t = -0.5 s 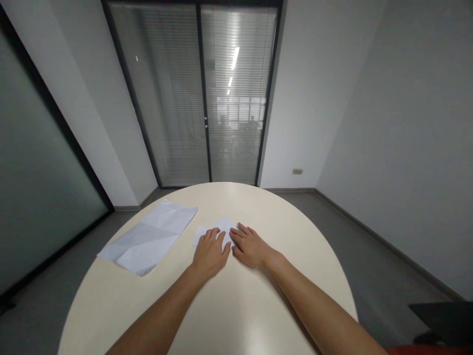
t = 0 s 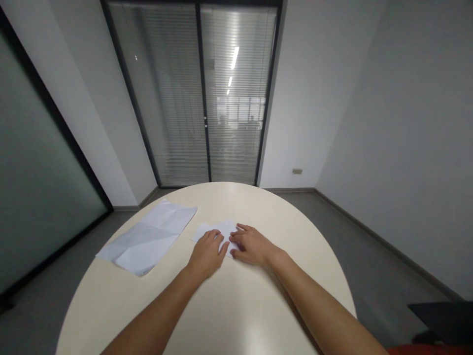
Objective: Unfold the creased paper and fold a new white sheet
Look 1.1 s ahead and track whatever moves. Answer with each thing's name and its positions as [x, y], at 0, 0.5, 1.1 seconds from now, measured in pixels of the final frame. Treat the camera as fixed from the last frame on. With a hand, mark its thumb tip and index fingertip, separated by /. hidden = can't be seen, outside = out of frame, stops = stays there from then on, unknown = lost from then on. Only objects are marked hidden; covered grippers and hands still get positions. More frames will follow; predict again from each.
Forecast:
left hand: [227, 242]/[225, 239] [223, 248]/[226, 237] [232, 258]/[231, 241]
right hand: [233, 253]/[228, 241] [242, 243]/[232, 236] [242, 246]/[233, 236]

